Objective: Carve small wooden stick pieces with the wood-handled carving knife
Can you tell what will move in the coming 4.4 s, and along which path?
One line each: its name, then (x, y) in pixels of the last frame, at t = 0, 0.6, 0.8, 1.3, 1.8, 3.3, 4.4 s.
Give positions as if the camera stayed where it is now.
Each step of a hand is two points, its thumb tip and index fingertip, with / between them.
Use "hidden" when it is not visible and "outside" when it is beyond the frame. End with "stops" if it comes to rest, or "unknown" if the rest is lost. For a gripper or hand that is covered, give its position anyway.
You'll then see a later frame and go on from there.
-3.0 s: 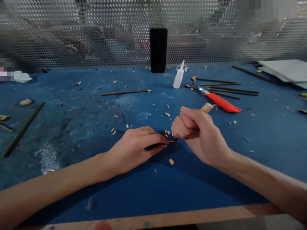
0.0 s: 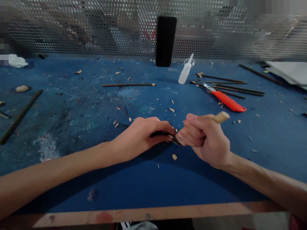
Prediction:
wood-handled carving knife: (218, 119) (219, 143) (222, 133) (218, 119) (215, 112) (219, 118) (220, 122)
right hand: (184, 116)/(208, 140) (181, 131)/(208, 152) (186, 124)/(208, 146) (184, 118)/(207, 137) (185, 109)/(205, 130) (188, 113)/(207, 134) (186, 116)/(207, 139)

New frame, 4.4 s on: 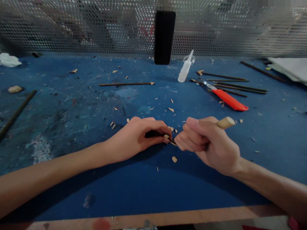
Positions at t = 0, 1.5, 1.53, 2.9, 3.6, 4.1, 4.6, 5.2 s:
wood-handled carving knife: (223, 124) (219, 128) (219, 128) (225, 115) (213, 128) (225, 125) (187, 143) (198, 142)
small angled wooden stick piece: (170, 141) (173, 145) (173, 145) (172, 143) (170, 143) (171, 136) (168, 127) (171, 134)
left hand: (169, 139)/(173, 138) (163, 153)/(172, 154) (163, 152)/(172, 153) (168, 145)/(170, 142) (168, 144)/(170, 144) (168, 137)/(170, 134) (164, 127)/(166, 124) (169, 133)/(169, 128)
right hand: (186, 118)/(209, 142) (179, 123)/(205, 146) (179, 123)/(205, 146) (190, 107)/(210, 134) (180, 120)/(202, 144) (190, 114)/(216, 133) (180, 136)/(175, 134) (188, 140)/(188, 146)

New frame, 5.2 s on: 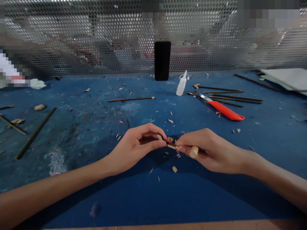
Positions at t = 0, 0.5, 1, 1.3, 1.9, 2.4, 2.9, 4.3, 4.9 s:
wood-handled carving knife: (193, 151) (224, 122) (192, 118) (189, 118) (189, 119) (189, 119) (188, 118) (188, 118) (191, 143)
small angled wooden stick piece: (168, 144) (159, 130) (156, 128) (156, 128) (159, 129) (158, 133) (159, 132) (159, 129) (158, 129)
left hand: (166, 144)/(166, 139) (154, 133)/(157, 131) (153, 129)/(156, 126) (152, 128)/(157, 128) (153, 135)/(159, 132) (153, 133)/(160, 131) (154, 133)/(159, 131) stops
right hand: (185, 149)/(184, 156) (204, 111)/(186, 111) (174, 115)/(175, 124) (170, 118)/(177, 128) (169, 119)/(179, 130) (170, 118)/(176, 129) (167, 120)/(177, 129) (169, 117)/(177, 126) (169, 135)/(176, 139)

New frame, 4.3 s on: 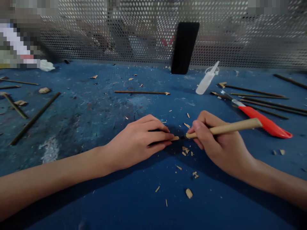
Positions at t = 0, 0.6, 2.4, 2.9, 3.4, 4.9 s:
wood-handled carving knife: (222, 130) (221, 167) hidden hidden hidden (207, 129)
small angled wooden stick piece: (175, 138) (173, 138) (174, 145) stops
left hand: (169, 142)/(175, 139) (169, 141)/(173, 140) outside/(276, 149) (275, 167)/(274, 153) unknown
right hand: (191, 123)/(201, 138) (186, 147)/(196, 156) unknown

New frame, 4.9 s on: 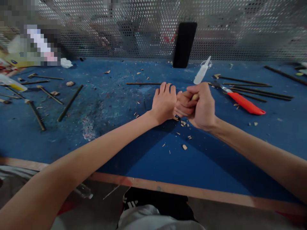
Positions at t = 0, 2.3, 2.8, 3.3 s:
right hand: (186, 86)/(198, 101) (177, 77)/(195, 106) (173, 82)/(191, 109) (181, 78)/(199, 104)

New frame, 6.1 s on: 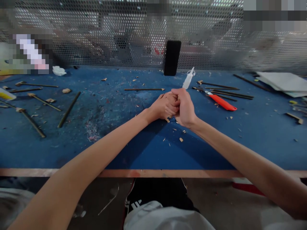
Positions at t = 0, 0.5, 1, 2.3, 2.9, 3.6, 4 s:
wood-handled carving knife: hidden hidden (191, 101) (194, 105) (196, 103) (192, 124) (190, 137)
small angled wooden stick piece: hidden (166, 117) (172, 111) (169, 110) (169, 107) (169, 109) (167, 111)
right hand: (163, 90)/(158, 89) (168, 91)/(183, 111) (180, 97)/(182, 109) (178, 105)/(185, 111) (180, 102)/(184, 109) (193, 144)/(180, 139) (200, 146)/(194, 144)

